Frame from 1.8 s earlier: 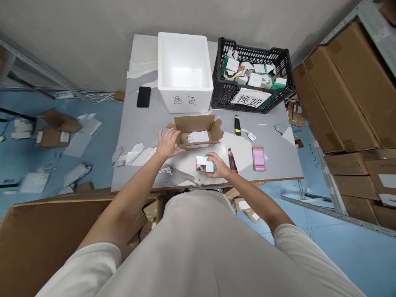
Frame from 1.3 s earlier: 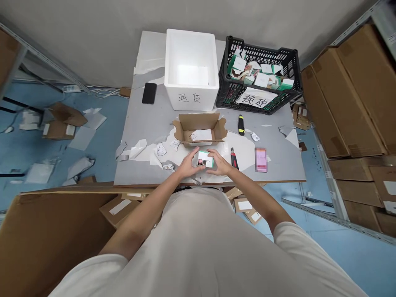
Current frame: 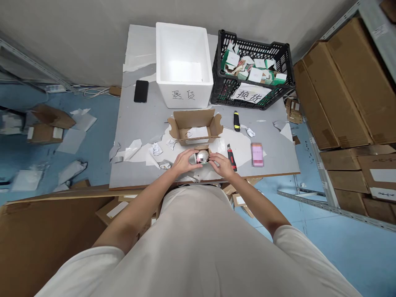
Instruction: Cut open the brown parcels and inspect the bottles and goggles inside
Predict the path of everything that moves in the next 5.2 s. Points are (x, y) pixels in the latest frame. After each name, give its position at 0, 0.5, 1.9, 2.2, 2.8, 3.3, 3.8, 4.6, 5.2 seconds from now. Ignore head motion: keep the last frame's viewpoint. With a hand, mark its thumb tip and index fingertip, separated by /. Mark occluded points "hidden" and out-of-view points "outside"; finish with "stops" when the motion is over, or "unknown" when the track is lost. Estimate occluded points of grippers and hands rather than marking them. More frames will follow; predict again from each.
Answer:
green and white product box: (199, 159) (199, 160) (195, 161) (194, 157) (193, 147) hidden hidden hidden hidden
pink bottle with steel lid: (202, 157) (201, 158) (202, 142) (201, 137) (207, 141) (206, 140) stops
left hand: (202, 166)/(199, 152) (202, 169)/(197, 149) (207, 172)/(180, 143) (204, 161)/(192, 140) (209, 168)/(196, 154) (193, 160)/(203, 149) (206, 170)/(195, 151) (189, 158)/(197, 153) (190, 155)/(211, 159)
right hand: (210, 161)/(208, 161) (199, 162)/(204, 154) (203, 142)/(204, 128) (209, 111)/(210, 106) (209, 117)/(212, 114) (217, 114)/(213, 108) stops

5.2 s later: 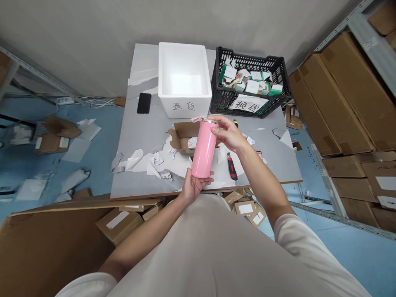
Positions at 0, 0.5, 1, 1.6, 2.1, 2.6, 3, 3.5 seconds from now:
green and white product box: hidden (193, 168) (194, 165) (194, 166) (196, 164) (196, 164) (197, 166) (277, 8)
pink bottle with steel lid: (204, 149) (204, 156) (198, 162) (196, 164) (197, 164) hidden hidden hidden
left hand: (189, 166)/(209, 169) (201, 179)/(188, 155) (201, 173)/(193, 156) (199, 173)/(190, 156) (199, 173)/(196, 163) (198, 174)/(192, 155) (195, 183)/(190, 155) (191, 159)/(186, 148)
right hand: (212, 129)/(209, 120) (213, 160)/(214, 146) (203, 170)/(196, 159) (198, 173)/(193, 161) (209, 163)/(206, 161) (201, 173)/(195, 163) (203, 172)/(198, 166) outside

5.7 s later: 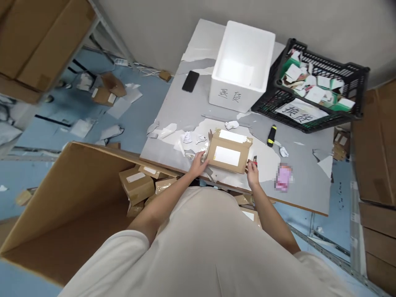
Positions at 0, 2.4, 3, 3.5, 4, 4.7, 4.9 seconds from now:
red and black utility knife: (255, 163) (261, 149) (223, 155) (222, 154) (224, 156) (261, 168) (260, 168)
left hand: (205, 161)/(205, 152) (215, 175)/(221, 163) (214, 174)/(220, 162) stops
right hand: (249, 165)/(247, 162) (260, 164)/(261, 147) (228, 163)/(219, 153) (229, 160)/(218, 152) (236, 160)/(222, 153) (279, 175)/(257, 165) (279, 176)/(258, 165)

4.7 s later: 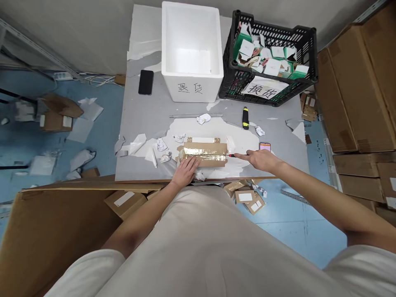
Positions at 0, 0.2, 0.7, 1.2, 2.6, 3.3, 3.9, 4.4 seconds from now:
red and black utility knife: (238, 156) (238, 156) (240, 156) (247, 154) (236, 161) (237, 162) (234, 174) (244, 178)
left hand: (194, 173)/(199, 161) (194, 173)/(199, 161) (194, 174)/(199, 161) (194, 173)/(199, 161) (199, 165)/(199, 142) stops
right hand: (256, 158)/(234, 154) (256, 159)/(235, 154) (259, 159)/(237, 154) (259, 161)/(249, 151) (236, 166)/(239, 156) (239, 169)/(238, 158) (236, 182)/(236, 170) (243, 184)/(244, 174)

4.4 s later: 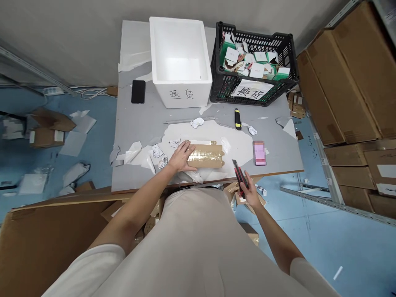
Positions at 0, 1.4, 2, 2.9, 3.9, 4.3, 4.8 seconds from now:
taped brown parcel: (205, 156) (198, 147) stops
red and black utility knife: (240, 177) hidden (215, 160) (223, 138) (222, 154) (223, 154) (224, 163)
left hand: (196, 171)/(195, 147) (194, 159)/(190, 158) (193, 145)/(183, 126) (188, 155)/(188, 135) (194, 158)/(188, 137) stops

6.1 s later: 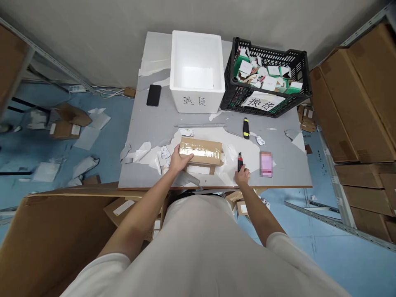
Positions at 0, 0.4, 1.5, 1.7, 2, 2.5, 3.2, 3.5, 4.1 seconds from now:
crumpled printed paper scrap: (165, 153) (165, 153) (166, 160) (149, 157) (158, 162) (166, 151) (172, 160) (178, 129) (186, 136)
left hand: (192, 155)/(179, 143) (187, 156)/(182, 145) (164, 163)/(164, 159) (156, 160)/(151, 153) (163, 165)/(161, 159) (167, 157)/(165, 150) (173, 164)/(172, 158) (179, 133)/(178, 130) (186, 140)/(186, 134)
right hand: (236, 171)/(246, 164) (216, 169)/(228, 141) (212, 167)/(219, 141) stops

